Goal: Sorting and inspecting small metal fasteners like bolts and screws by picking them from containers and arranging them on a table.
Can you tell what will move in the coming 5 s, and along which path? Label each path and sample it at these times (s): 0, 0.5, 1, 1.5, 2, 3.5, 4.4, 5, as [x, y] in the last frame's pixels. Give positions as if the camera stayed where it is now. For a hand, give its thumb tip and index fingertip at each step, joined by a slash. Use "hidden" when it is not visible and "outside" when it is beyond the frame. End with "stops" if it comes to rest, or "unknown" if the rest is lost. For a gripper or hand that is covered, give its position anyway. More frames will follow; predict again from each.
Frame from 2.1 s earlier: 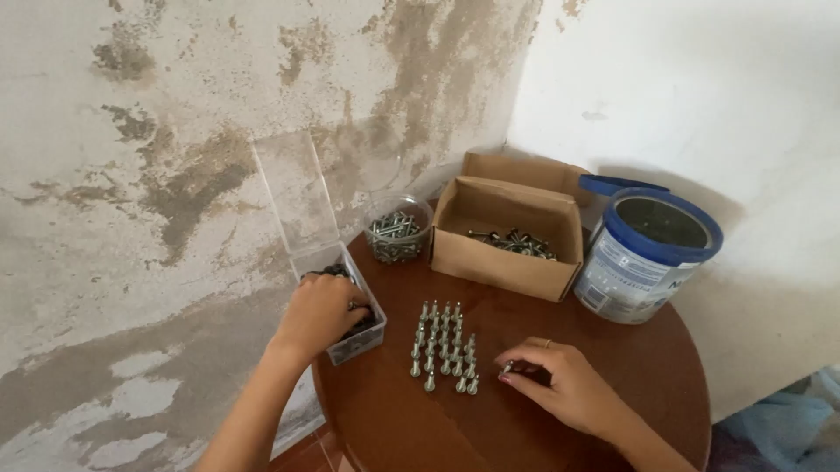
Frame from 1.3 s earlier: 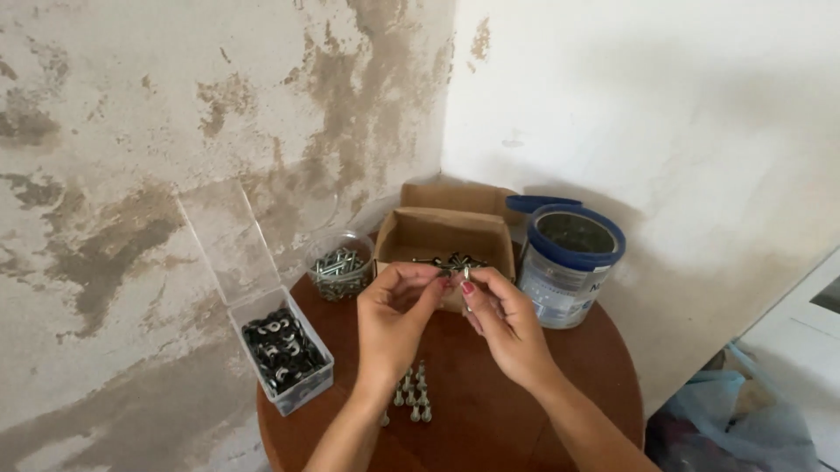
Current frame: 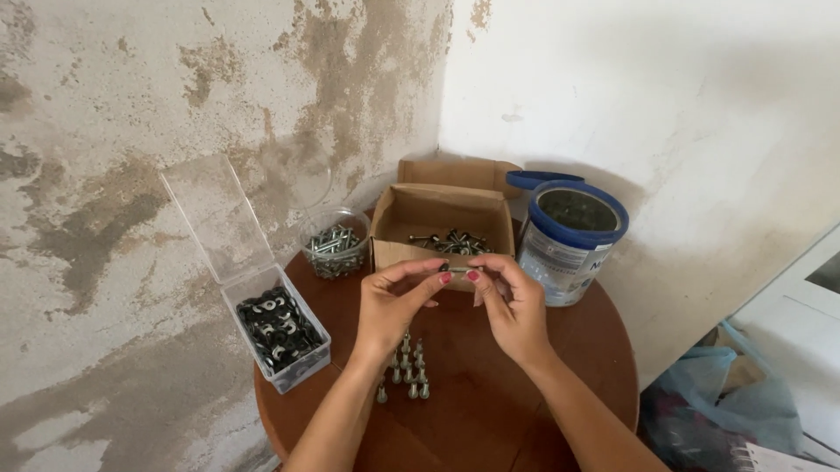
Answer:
right hand: [477, 273]/[473, 266] [472, 278]/[471, 260] [474, 272]/[465, 270] [473, 270]/[466, 255] [474, 274]/[465, 269] [475, 270]/[465, 289] [470, 279]/[469, 264] [477, 266]/[471, 289]

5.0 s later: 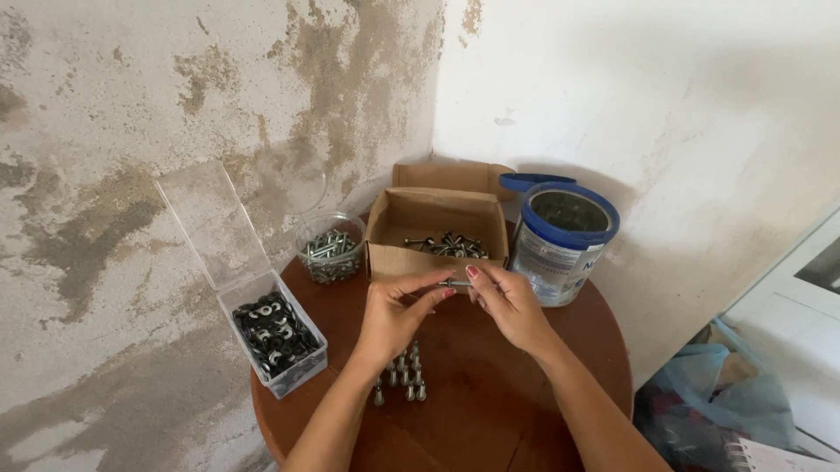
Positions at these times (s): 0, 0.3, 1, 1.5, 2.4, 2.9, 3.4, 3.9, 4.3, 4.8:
silver hex-head screw: [457, 282] [451, 278] [449, 276] [447, 277] [450, 280] [446, 277] [449, 280] [449, 279] [397, 280] [294, 289]
black and silver washer: [449, 282] [443, 278] [441, 276] [442, 277] [445, 280] [439, 277] [445, 280] [446, 279] [388, 282] [283, 292]
left hand: [452, 290]/[453, 269] [447, 286]/[446, 267] [444, 286]/[444, 270] [444, 286]/[444, 267] [447, 290]/[448, 269] [449, 286]/[445, 267] [451, 290]/[449, 270] [451, 288]/[448, 268] [386, 296]/[381, 273] [294, 294]/[297, 294]
right hand: [472, 269]/[467, 292] [465, 279]/[458, 274] [464, 284]/[457, 276] [466, 280]/[453, 271] [466, 275]/[461, 294] [460, 278]/[455, 272] [468, 272]/[461, 292] [463, 279]/[458, 277] [422, 272]/[411, 266] [626, 358]/[686, 337]

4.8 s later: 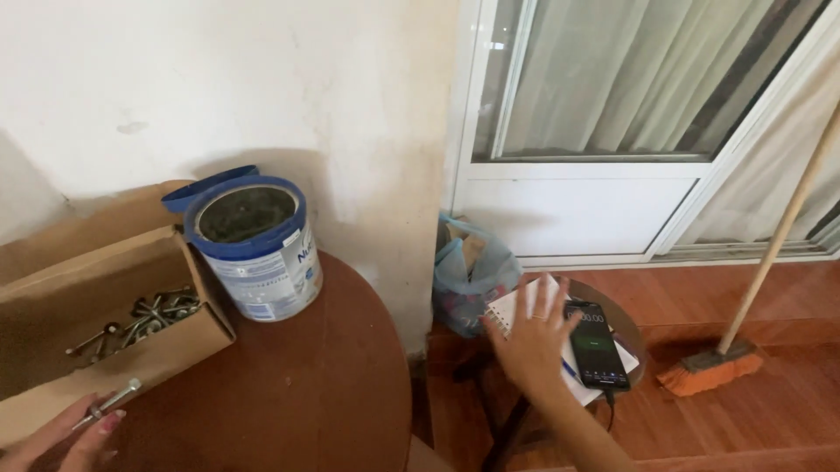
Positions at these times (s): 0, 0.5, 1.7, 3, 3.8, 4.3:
silver hex-head screw: [112, 401] [155, 363] [273, 335] stops
black and silver washer: [96, 412] [141, 372] [269, 335] stops
left hand: [113, 407]/[120, 403] [130, 401]/[150, 361] [274, 346]/[269, 324] [272, 346]/[262, 325] stops
right hand: [478, 316]/[516, 276] [522, 307]/[572, 279] [291, 334]/[283, 314] [288, 336]/[285, 319] [283, 326]/[283, 332] [285, 328]/[287, 334]

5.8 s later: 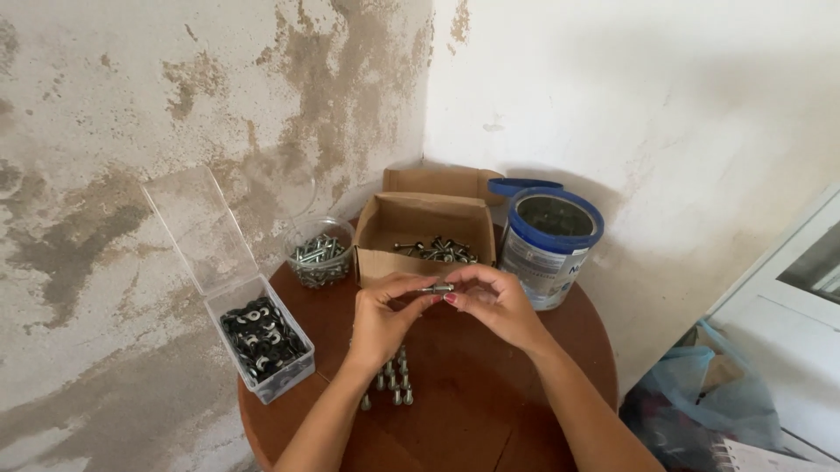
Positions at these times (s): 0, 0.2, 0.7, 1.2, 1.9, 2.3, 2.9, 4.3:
right hand: [447, 296]/[447, 276] [449, 295]/[447, 282] [450, 287]/[444, 291] [451, 291]/[447, 289] [448, 297]/[446, 286] [451, 285]/[450, 311] [450, 296]/[448, 290] [452, 285]/[448, 307]

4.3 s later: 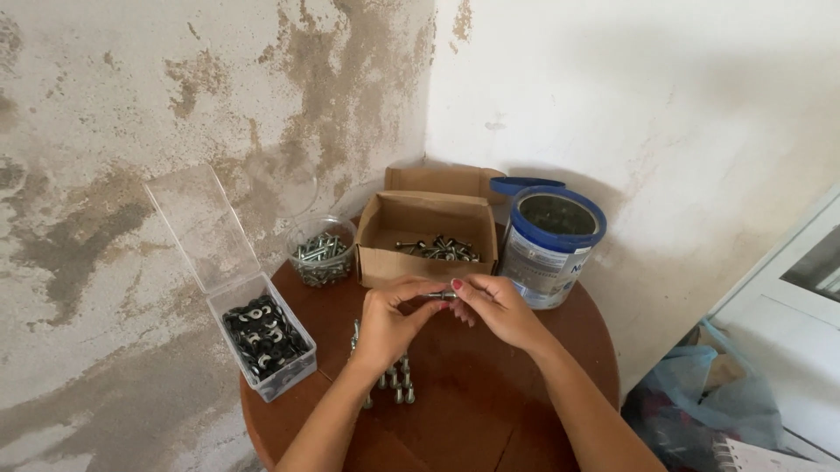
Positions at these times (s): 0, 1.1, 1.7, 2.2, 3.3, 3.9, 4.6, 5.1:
right hand: [454, 284]/[450, 306] [447, 297]/[443, 290] [451, 284]/[452, 316] [448, 294]/[445, 297] [450, 291]/[447, 301] [460, 284]/[455, 293] [446, 297]/[433, 300] [439, 307]/[438, 301]

